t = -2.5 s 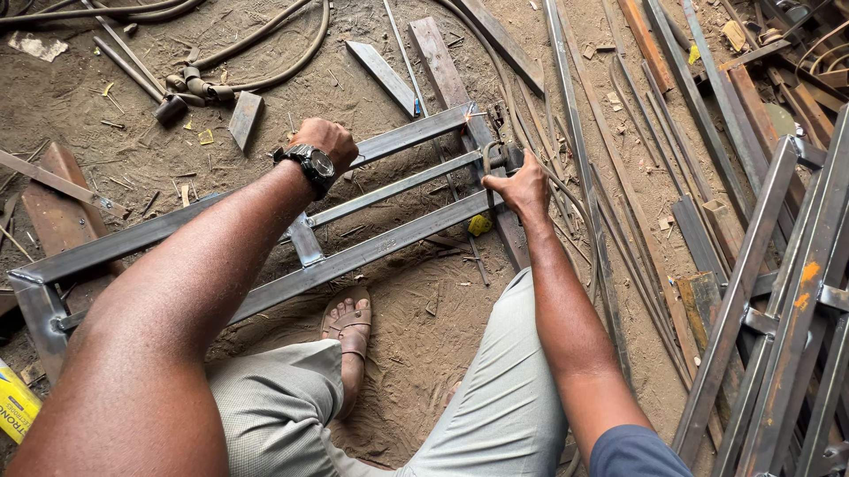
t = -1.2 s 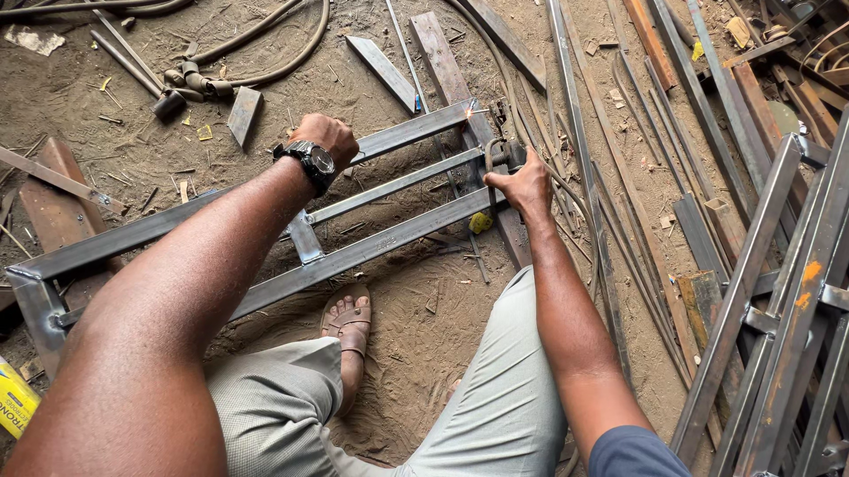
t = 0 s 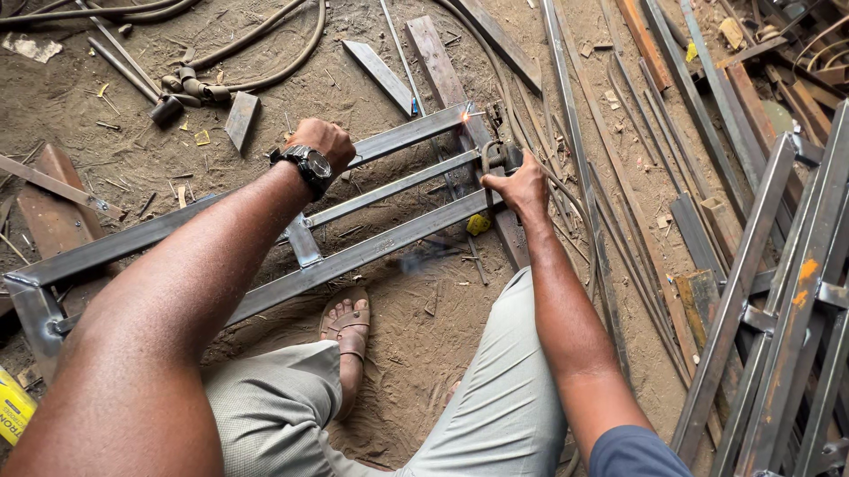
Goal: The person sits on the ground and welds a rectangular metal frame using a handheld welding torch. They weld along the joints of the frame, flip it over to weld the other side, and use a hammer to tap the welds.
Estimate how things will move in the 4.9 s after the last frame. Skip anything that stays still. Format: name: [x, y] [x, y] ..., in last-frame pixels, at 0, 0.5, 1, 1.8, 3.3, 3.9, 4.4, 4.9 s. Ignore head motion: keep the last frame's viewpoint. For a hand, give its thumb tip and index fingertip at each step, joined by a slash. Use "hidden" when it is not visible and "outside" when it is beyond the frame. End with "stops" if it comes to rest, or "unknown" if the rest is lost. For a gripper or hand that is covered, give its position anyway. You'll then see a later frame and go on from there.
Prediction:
welding electrode holder: [501, 154] [501, 155] [519, 164] [519, 193] [514, 191] stops
left hand: [331, 161]/[314, 156] [328, 150]/[315, 149] [330, 160]/[313, 156] [373, 164]/[365, 161] [394, 145]/[381, 141] [391, 150]/[384, 149] [386, 162]/[371, 154] [387, 159]/[372, 154]
right hand: [488, 179]/[527, 151] [485, 178]/[529, 148] [503, 192]/[536, 165] [502, 214]/[531, 193] [499, 211]/[523, 193] [498, 214]/[526, 194] [496, 216]/[530, 192] [492, 214]/[535, 184]

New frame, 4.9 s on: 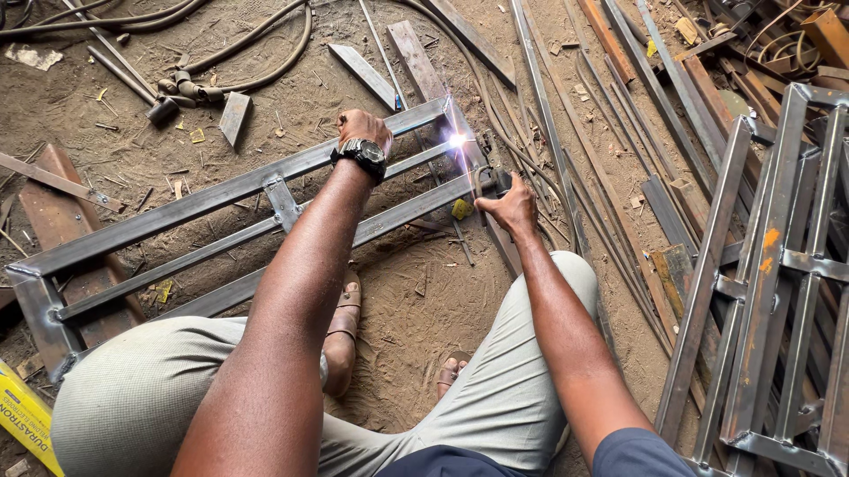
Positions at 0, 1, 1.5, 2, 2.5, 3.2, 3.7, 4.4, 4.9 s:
welding electrode holder: [492, 179] [520, 187] [562, 213] [520, 223] [511, 226] [503, 223] stops
left hand: [374, 148]/[359, 144] [379, 141]/[367, 143] [397, 145]/[381, 146] [385, 138]/[380, 139] [359, 146]/[340, 150] [367, 146]/[349, 145] [371, 145]/[356, 146] [374, 143]/[354, 144] [372, 138]/[368, 137]
right hand: [475, 199]/[514, 170] [507, 207]/[537, 182] [543, 246]/[587, 205] [503, 242]/[534, 214] [487, 235]/[519, 234] [482, 232]/[511, 231] [477, 230]/[508, 226] [478, 236]/[509, 226] [482, 228]/[512, 228]

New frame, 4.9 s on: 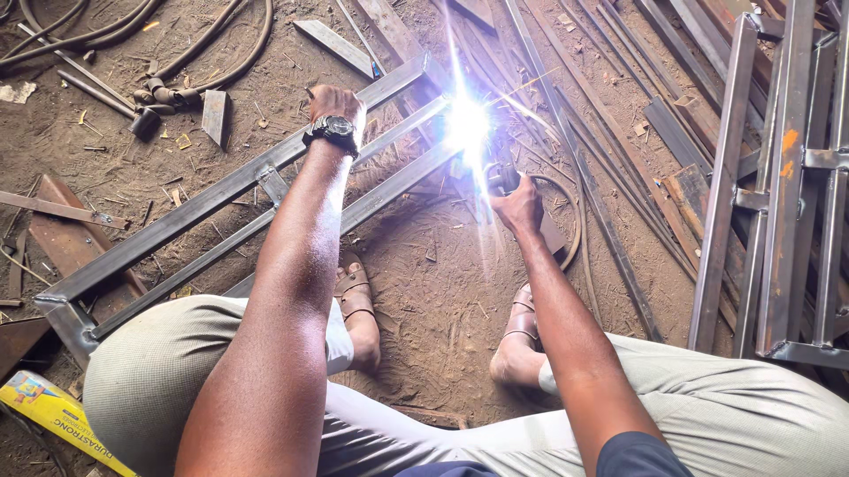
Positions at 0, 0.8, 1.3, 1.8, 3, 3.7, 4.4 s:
left hand: [354, 110]/[350, 110] [353, 111]/[338, 118] [353, 111]/[340, 120] [346, 120]/[332, 125] [351, 110]/[337, 121] [349, 111]/[341, 116] [350, 117]/[334, 123]

